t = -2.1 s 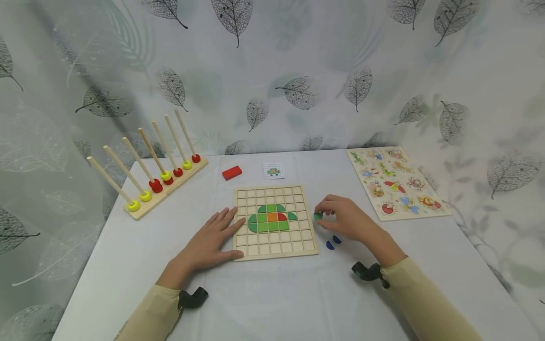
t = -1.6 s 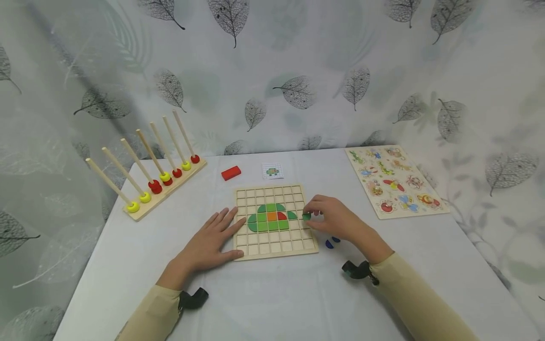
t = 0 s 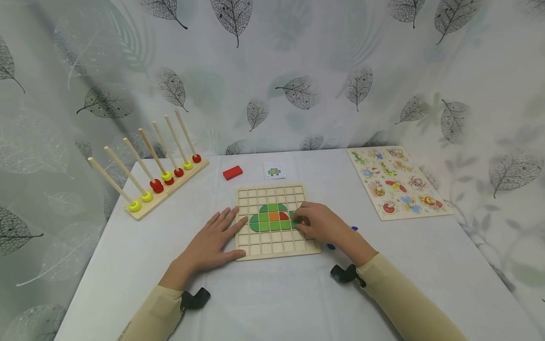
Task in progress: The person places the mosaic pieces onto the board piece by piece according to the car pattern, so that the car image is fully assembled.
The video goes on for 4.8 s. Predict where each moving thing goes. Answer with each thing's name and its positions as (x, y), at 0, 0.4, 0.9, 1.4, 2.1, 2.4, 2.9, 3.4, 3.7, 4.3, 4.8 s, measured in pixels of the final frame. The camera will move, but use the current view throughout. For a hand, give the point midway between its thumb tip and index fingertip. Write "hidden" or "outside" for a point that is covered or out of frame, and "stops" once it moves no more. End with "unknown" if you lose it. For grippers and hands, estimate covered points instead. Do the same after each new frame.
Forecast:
blue semicircle mosaic piece: (337, 240) (337, 240) (337, 240) (337, 240) (337, 240) (336, 237) (335, 238) (331, 231) (324, 226) (307, 224) (292, 224)
right hand: (297, 225) (298, 225) (311, 217) (329, 224) (339, 243) (336, 242) (337, 241) (333, 234) (326, 230) (309, 226) (295, 227)

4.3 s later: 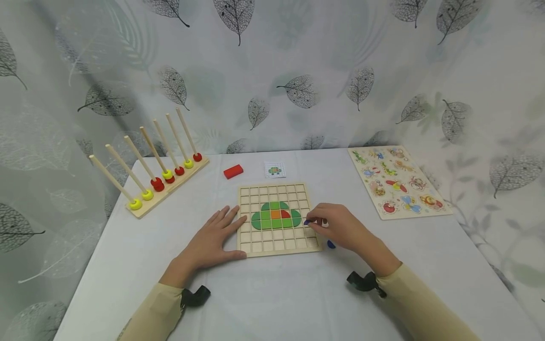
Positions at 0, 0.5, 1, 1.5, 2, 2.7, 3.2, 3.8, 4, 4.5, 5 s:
blue semicircle mosaic piece: (307, 223) (293, 223) (281, 224) (269, 229) (266, 234) stops
right hand: (310, 225) (296, 226) (283, 227) (272, 233) (268, 237) (269, 235) (269, 235) (282, 222) (295, 218) (321, 220) (330, 232)

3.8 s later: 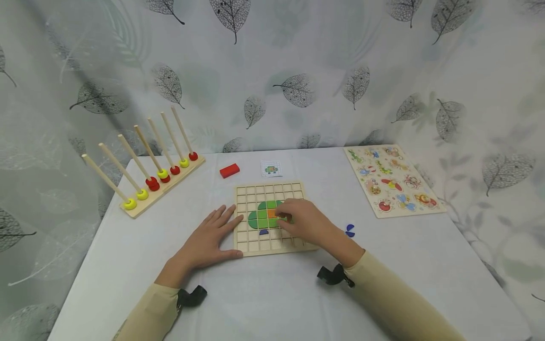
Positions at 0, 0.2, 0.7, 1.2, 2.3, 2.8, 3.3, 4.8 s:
blue semicircle mosaic piece: (327, 242) (327, 242) (327, 242) (327, 242) (326, 240) (324, 232) (314, 226) (273, 230)
right hand: (279, 221) (292, 217) (317, 219) (326, 231) (328, 244) (326, 236) (316, 229) (276, 234)

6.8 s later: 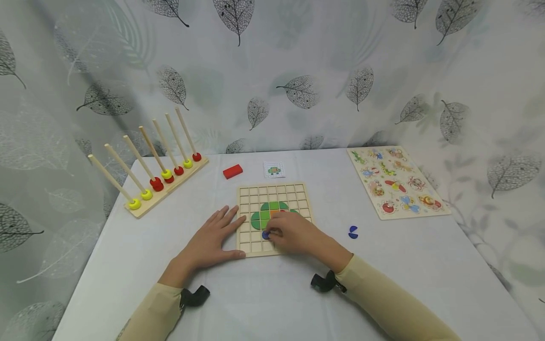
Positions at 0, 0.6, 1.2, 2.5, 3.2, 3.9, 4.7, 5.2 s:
blue semicircle mosaic piece: (353, 228) (353, 228) hidden (353, 229) (349, 227) (342, 221) (325, 217) (316, 214)
right hand: (271, 237) (288, 227) (318, 217) (356, 227) (353, 229) (345, 223) (328, 219) (319, 218)

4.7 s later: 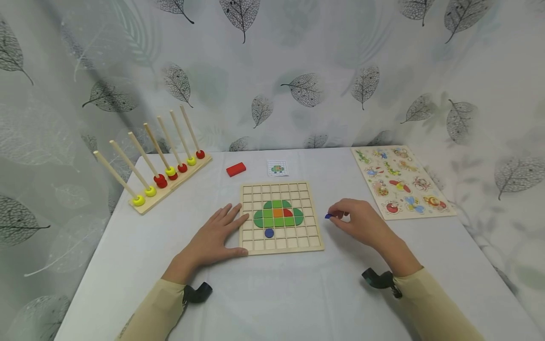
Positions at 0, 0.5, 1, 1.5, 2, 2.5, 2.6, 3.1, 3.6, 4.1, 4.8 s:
blue semicircle mosaic piece: (329, 216) (320, 213) (310, 215) (300, 219) (294, 226) (291, 230) stops
right hand: (332, 219) (323, 217) (312, 219) (303, 223) (296, 229) (293, 232) (293, 232) (292, 233) (310, 224) (339, 225) (355, 231)

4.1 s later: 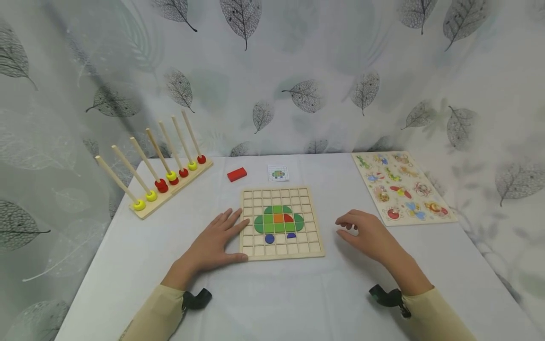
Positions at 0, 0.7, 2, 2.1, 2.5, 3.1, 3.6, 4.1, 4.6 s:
blue semicircle mosaic piece: hidden (355, 242) (347, 233) (343, 232) (335, 230) (319, 233) (305, 235) (294, 237) (292, 238)
right hand: (340, 230) (356, 236) (347, 236) (344, 236) (334, 234) (319, 237) (305, 240) (294, 243) (292, 243)

